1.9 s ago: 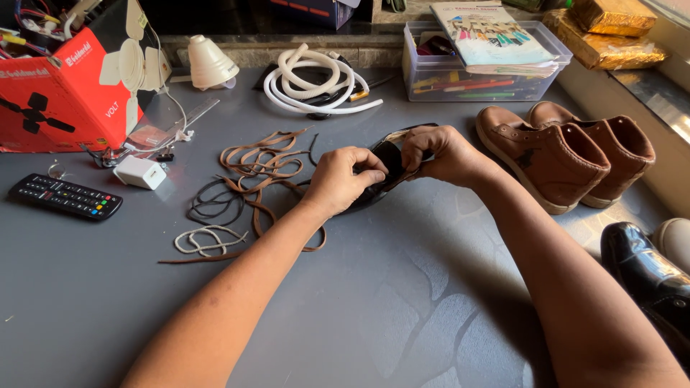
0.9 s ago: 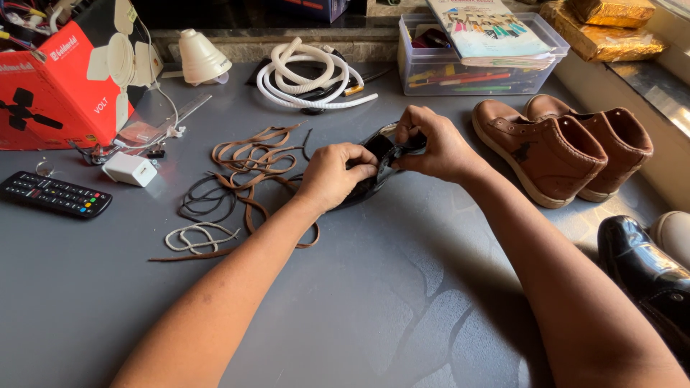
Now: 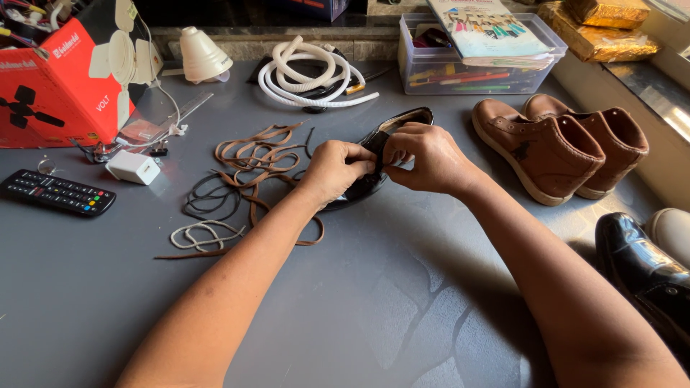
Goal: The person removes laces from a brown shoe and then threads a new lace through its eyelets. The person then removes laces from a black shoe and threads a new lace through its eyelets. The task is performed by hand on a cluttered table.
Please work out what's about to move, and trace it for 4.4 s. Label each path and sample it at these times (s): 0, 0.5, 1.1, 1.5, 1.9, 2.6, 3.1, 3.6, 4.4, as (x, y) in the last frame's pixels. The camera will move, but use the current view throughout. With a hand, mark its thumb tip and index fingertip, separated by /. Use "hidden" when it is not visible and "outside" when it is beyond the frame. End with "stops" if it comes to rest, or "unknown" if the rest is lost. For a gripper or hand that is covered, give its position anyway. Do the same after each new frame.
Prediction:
glossy black shoe: (369, 172) (369, 172) (362, 170) (364, 171) (374, 189) (374, 193) stops
black shoelace: (379, 166) (376, 155) (345, 138) (321, 183) (345, 191) (332, 156) (327, 179) (362, 187) (328, 197)
left hand: (373, 167)/(378, 161) (370, 154)/(373, 146) (308, 77)/(322, 89) (297, 146)/(279, 158) (348, 171)/(369, 146) (304, 148)/(299, 154) (322, 166)/(314, 159) (356, 192)/(349, 174) (300, 193)/(267, 200)
right hand: (389, 169)/(389, 159) (391, 171)/(395, 164) (389, 165)/(402, 138) (397, 175)/(410, 150) (415, 194)/(420, 174) (402, 195)/(422, 177) (411, 196)/(413, 174) (399, 179)/(394, 162) (397, 188)/(405, 169)

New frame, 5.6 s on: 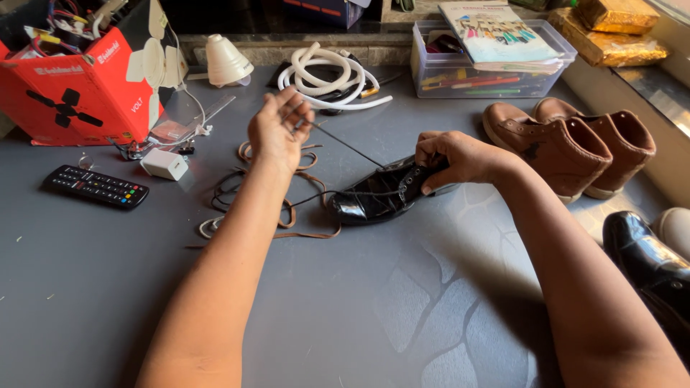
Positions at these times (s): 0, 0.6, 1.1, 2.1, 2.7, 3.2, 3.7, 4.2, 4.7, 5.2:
glossy black shoe: (391, 191) (388, 181) (400, 172) (397, 178) (398, 179) (400, 180) (401, 177) (401, 178) (405, 179) (399, 180)
black shoelace: (347, 147) (347, 159) (394, 161) (404, 160) (403, 163) (408, 164) (402, 171) stops
left hand: (268, 90)/(295, 87) (289, 104)/(297, 92) (388, 158)/(392, 158) (401, 156)/(397, 152) (399, 161)/(405, 155) (408, 165)/(410, 157) (395, 162)/(393, 159) (402, 173)/(404, 169) stops
right hand: (425, 195)/(429, 169) (419, 188)/(421, 163) (413, 180)/(419, 162) (413, 160)/(408, 169) (407, 168)/(417, 170) (407, 161)/(415, 167) (417, 185)/(423, 174) (419, 184)/(424, 175) (418, 177)/(420, 168) (416, 177)/(420, 168)

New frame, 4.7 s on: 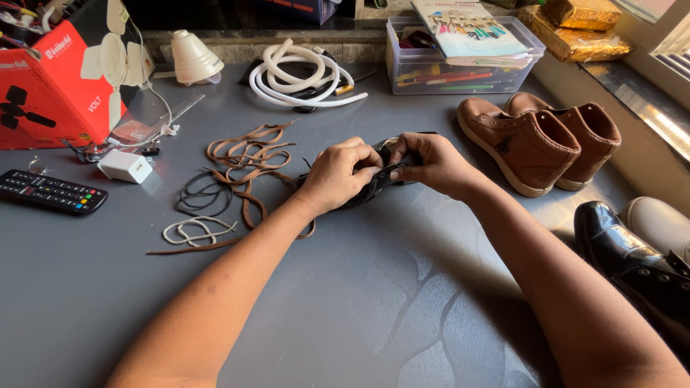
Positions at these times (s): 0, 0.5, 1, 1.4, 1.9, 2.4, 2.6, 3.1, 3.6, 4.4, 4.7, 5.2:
glossy black shoe: (379, 178) (373, 179) (372, 181) (370, 180) (369, 180) (367, 177) (366, 178) (367, 181) (380, 172) (358, 175) (356, 174) (366, 174)
black shoelace: (383, 171) (379, 172) (379, 171) (378, 168) (377, 168) (376, 163) (377, 163) (379, 169) (411, 138) (325, 151) (313, 170) (355, 185)
left hand: (375, 172)/(377, 168) (373, 175)/(377, 171) (373, 171)/(374, 162) (373, 166)/(373, 164) (371, 165)/(374, 164) (371, 163)/(372, 163) (370, 163)/(373, 164) (375, 166)/(377, 168) (386, 167)/(388, 149) (285, 105)/(286, 118) (288, 142)/(272, 135) (364, 182)/(358, 162)
right hand: (392, 176)/(394, 167) (390, 175)/(394, 166) (386, 174)/(399, 164) (386, 172)/(394, 163) (384, 172)/(392, 163) (380, 169)/(383, 164) (382, 167)/(386, 167) (388, 177)/(391, 171) (453, 113)/(452, 117) (379, 183)/(376, 136) stops

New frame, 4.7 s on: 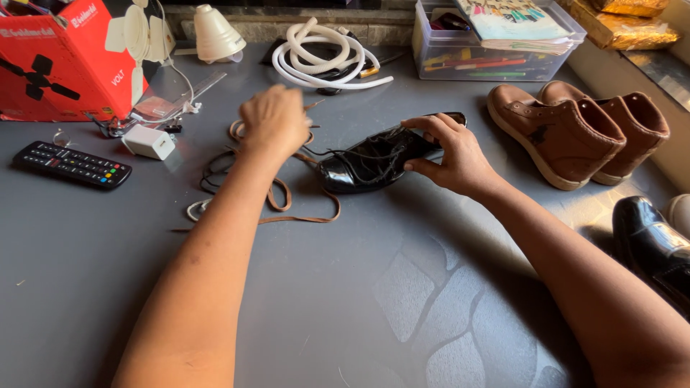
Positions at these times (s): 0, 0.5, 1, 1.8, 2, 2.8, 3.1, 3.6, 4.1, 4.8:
glossy black shoe: (383, 156) (392, 157) (401, 150) (394, 172) (391, 175) (391, 171) (391, 174) (401, 176) (408, 179) (409, 179)
black shoelace: (336, 152) (382, 168) (383, 201) (396, 161) (396, 148) (372, 146) (374, 157) (409, 168) stops
left hand: (313, 122)/(297, 114) (392, 165)/(385, 144) (404, 173)/(381, 142) (366, 128)/(366, 140) (369, 85)/(368, 114) (321, 59)/(333, 67) (343, 76)/(345, 71) (397, 123)/(395, 129) (407, 134)/(398, 139) (404, 143)/(393, 146)
right hand: (406, 169)/(405, 123) (407, 170)/(403, 119) (407, 170)/(402, 123) (427, 137)/(419, 125) (432, 147)/(414, 138) (435, 149)/(404, 136) (426, 151)/(408, 140) (415, 144)/(419, 137) (425, 127)/(433, 130) (424, 128)/(432, 132)

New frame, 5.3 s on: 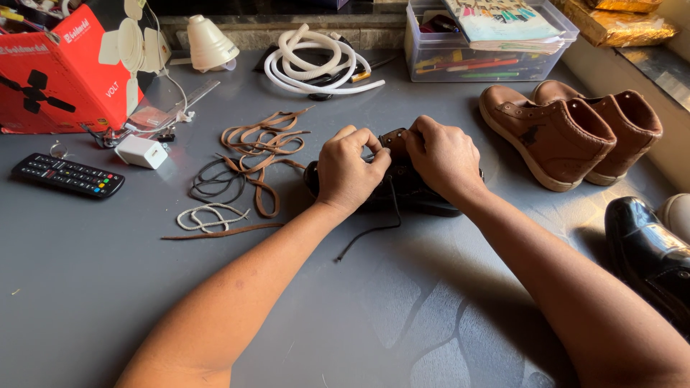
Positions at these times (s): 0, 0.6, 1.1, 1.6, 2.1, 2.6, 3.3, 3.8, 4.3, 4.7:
glossy black shoe: (395, 185) (395, 186) (395, 186) (394, 186) (393, 186) (394, 186) (394, 186) (394, 189) (391, 192) (386, 202)
black shoelace: (390, 180) (391, 180) (390, 180) (390, 181) (390, 181) (390, 180) (391, 181) (390, 185) (389, 191) (369, 189)
left hand: (385, 150)/(375, 156) (384, 144)/(372, 152) (382, 148)/(373, 153) (387, 150)/(376, 156) (388, 149)/(377, 155) (389, 148)/(381, 150) (386, 147)/(378, 152) (391, 137)/(377, 153) (376, 142)/(393, 136) (373, 158)/(384, 156)
right hand: (406, 134)/(417, 137) (406, 136)/(417, 138) (393, 150)/(411, 148) (397, 145)/(412, 147) (405, 147)/(407, 144) (403, 147)/(407, 144) (393, 148)/(404, 142) (396, 145)/(409, 147) (388, 156)/(395, 147) (389, 164)/(401, 151)

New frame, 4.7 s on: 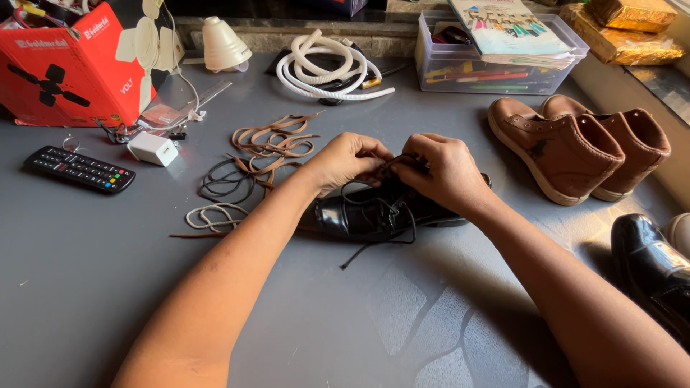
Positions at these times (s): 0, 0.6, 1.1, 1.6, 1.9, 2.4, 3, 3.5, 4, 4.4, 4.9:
glossy black shoe: (395, 207) (392, 209) (390, 206) (390, 207) (397, 200) (400, 195) (400, 189) stops
black shoelace: (377, 194) (379, 196) (380, 192) (385, 196) (390, 184) (401, 176) stops
left hand: (383, 163)/(394, 162) (384, 173)/(390, 173) (385, 153)/(399, 153) (375, 148)/(378, 149) (319, 123)/(321, 118) (381, 146)/(383, 143) (369, 133)/(367, 120) (391, 162)/(390, 152) (379, 132)/(386, 127) (379, 151)/(394, 150) (382, 150)/(386, 145)
right hand: (399, 170)/(411, 158) (397, 170)/(412, 154) (398, 166)/(413, 152) (401, 167)/(414, 152) (401, 161)/(414, 148) (412, 162)/(413, 151) (412, 159)/(415, 148) (409, 157)/(415, 149) (410, 155)/(414, 144) (410, 161)/(414, 147) (413, 158)/(408, 148)

